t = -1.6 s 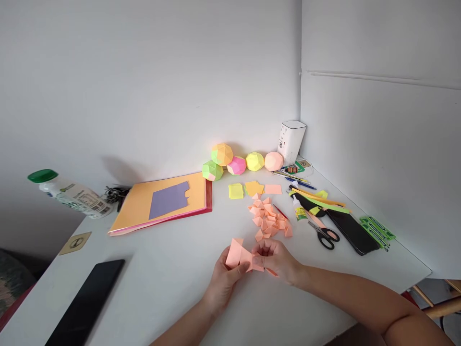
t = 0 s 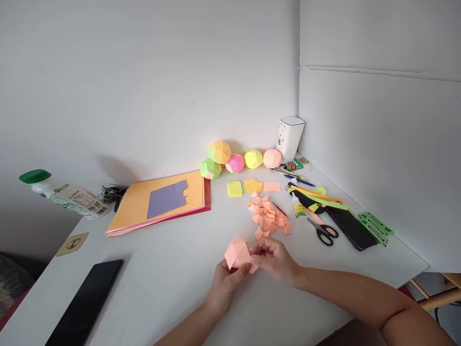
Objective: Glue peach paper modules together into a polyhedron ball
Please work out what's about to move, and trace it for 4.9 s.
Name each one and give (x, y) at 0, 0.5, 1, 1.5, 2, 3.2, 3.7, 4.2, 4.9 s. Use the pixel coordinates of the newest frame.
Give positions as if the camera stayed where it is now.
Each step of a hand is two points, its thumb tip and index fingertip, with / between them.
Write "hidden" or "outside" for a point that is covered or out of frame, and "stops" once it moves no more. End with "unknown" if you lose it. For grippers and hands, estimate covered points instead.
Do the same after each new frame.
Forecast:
small glue bottle: (298, 209) (298, 209) (298, 209) (296, 197) (261, 244) (253, 247) (255, 238) stops
left hand: (250, 262)/(254, 257) (251, 264)/(254, 266) (247, 262)/(244, 273) (245, 263)/(238, 269) (245, 262)/(243, 268) (247, 264)/(248, 272) (243, 264)/(240, 278) (243, 264)/(239, 277) (244, 263)/(245, 268)
right hand: (251, 258)/(252, 253) (251, 260)/(255, 260) (275, 221)/(274, 222) (298, 200)/(298, 189) (277, 248)/(273, 229) (269, 247)/(272, 235) (268, 229)/(269, 226) (266, 227)/(267, 227) (264, 231)/(264, 231)

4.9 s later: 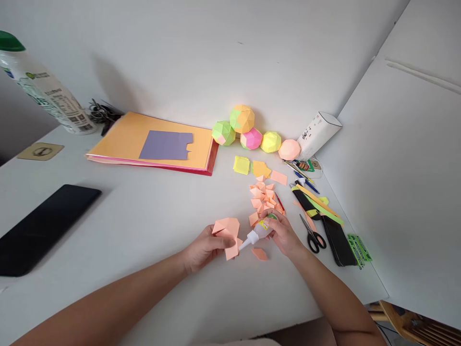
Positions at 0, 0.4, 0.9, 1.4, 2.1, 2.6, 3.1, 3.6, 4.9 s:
small glue bottle: (261, 229) (263, 226) (262, 231) (263, 235) (296, 202) (300, 209) stops
folded peach paper module: (260, 254) (260, 254) (260, 254) (260, 254) (260, 254) (256, 259) (249, 245) (248, 249) (248, 240)
left hand: (236, 243)/(235, 248) (237, 244)/(229, 256) (236, 243)/(232, 252) (236, 242)/(238, 244) (239, 242)/(226, 253) (238, 242)/(225, 255) (239, 244)/(245, 238) (238, 239)/(244, 232) (237, 243)/(238, 241)
right hand: (265, 220)/(264, 220) (267, 217)/(266, 217) (265, 221)/(264, 220) (264, 224)/(263, 223) (295, 209)/(305, 214) (258, 268)/(261, 261) (255, 245)/(251, 252) (255, 247)/(243, 253) (251, 240)/(250, 238)

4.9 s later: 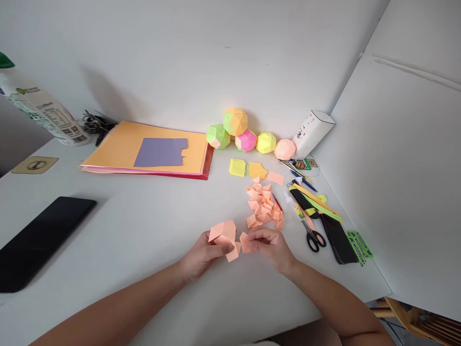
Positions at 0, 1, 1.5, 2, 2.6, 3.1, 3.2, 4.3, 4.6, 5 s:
partly built peach paper ball: (224, 235) (225, 236) (225, 237) (224, 237) (226, 237) (228, 238) (233, 239) (237, 239) (236, 237) (233, 237)
left hand: (234, 246)/(235, 244) (235, 246)/(234, 248) (235, 245)/(236, 247) (235, 245)/(236, 247) (238, 247)/(236, 251) (240, 254)/(238, 252) (240, 260)/(246, 241) (242, 256)/(244, 245) (242, 253)/(243, 245) (240, 247)/(243, 241)

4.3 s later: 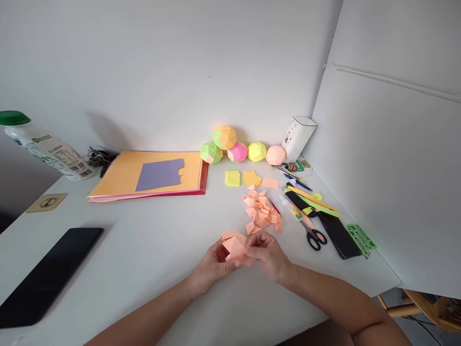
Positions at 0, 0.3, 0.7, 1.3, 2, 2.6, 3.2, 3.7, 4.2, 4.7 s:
small glue bottle: (292, 210) (292, 210) (292, 210) (288, 206) (270, 237) (267, 243) (267, 242) (266, 234) (272, 229) (282, 205)
left hand: (242, 261)/(244, 250) (242, 258)/(243, 251) (240, 253)/(243, 248) (238, 252)/(238, 258) (235, 250)/(236, 254) (237, 252)/(236, 258) (237, 254)/(236, 258) (235, 252)/(234, 257) (235, 253)/(232, 259) (236, 254)/(231, 261)
right hand: (245, 249)/(251, 246) (244, 250)/(246, 250) (245, 251)/(240, 251) (287, 210)/(289, 199) (270, 244)/(270, 225) (265, 247)/(270, 232) (265, 245)/(269, 232) (264, 231)/(268, 226) (274, 221)/(275, 217) (287, 213)/(293, 214)

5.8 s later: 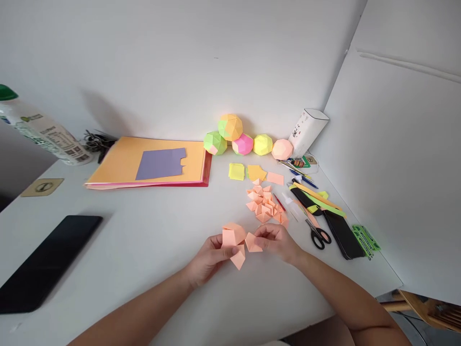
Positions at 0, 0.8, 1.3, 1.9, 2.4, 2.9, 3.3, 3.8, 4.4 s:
folded peach paper module: (253, 242) (250, 252) stops
left hand: (240, 247)/(244, 248) (240, 250)/(245, 249) (241, 250)/(245, 250) (242, 251)/(246, 249) (242, 253)/(247, 248) (242, 254)/(244, 255) (243, 253)/(247, 253) (244, 256)/(248, 257) (246, 256)/(250, 259)
right hand: (254, 240)/(256, 242) (249, 244)/(252, 250) (248, 245)/(252, 251) (248, 244)/(251, 250) (248, 244)/(250, 250) (247, 244)/(250, 250) (246, 249)/(250, 252) (245, 251)/(251, 261) (245, 250)/(247, 257)

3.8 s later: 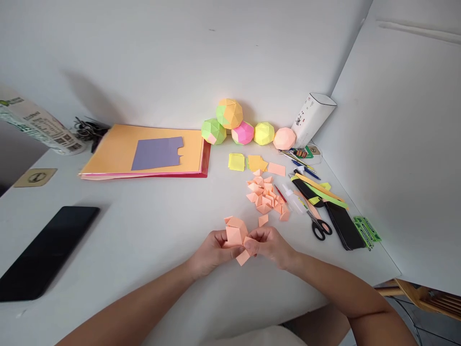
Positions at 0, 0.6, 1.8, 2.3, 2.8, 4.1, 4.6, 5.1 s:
small glue bottle: (294, 201) (294, 201) (293, 197) (277, 230) (272, 236) (263, 231) (266, 228) (284, 203)
left hand: (244, 247)/(249, 248) (246, 247)/(250, 251) (246, 246)/(242, 252) (246, 243)/(235, 260) (245, 245)/(232, 255) (242, 238)/(236, 244) (242, 238)/(235, 246) (240, 236)/(238, 243)
right hand: (245, 243)/(251, 252) (245, 242)/(247, 248) (293, 202)/(294, 194) (276, 237)/(280, 218) (268, 241)/(273, 225) (272, 238)/(278, 232) (273, 234)/(280, 230) (286, 213)/(288, 202)

